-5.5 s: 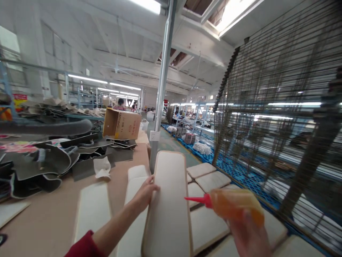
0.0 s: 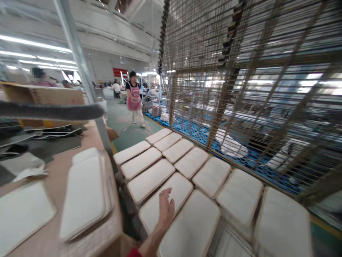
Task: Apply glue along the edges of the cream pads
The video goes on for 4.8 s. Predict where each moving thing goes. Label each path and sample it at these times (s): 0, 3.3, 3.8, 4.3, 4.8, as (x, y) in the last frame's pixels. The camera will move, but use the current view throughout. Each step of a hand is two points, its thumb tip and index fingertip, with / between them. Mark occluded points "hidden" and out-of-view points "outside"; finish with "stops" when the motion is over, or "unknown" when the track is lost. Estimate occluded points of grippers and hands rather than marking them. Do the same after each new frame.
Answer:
amber glue bottle with red nozzle: hidden (224, 206) (210, 211) (139, 213) (123, 219)
cream pad with rounded corners: (84, 194) (149, 247) outside outside outside
left hand: (170, 201)/(171, 190) outside outside outside/(86, 252) outside

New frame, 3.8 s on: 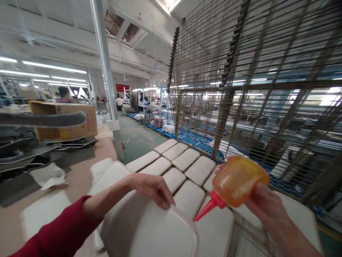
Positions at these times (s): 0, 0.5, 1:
amber glue bottle with red nozzle: (237, 182) (196, 183) (188, 185)
cream pad with rounded corners: (151, 230) (124, 238) (117, 240)
left hand: (173, 214)/(175, 218) (139, 215)/(153, 220) (133, 217)/(149, 224)
right hand: (257, 183)/(234, 158) (209, 180)/(192, 159) (202, 185)/(185, 160)

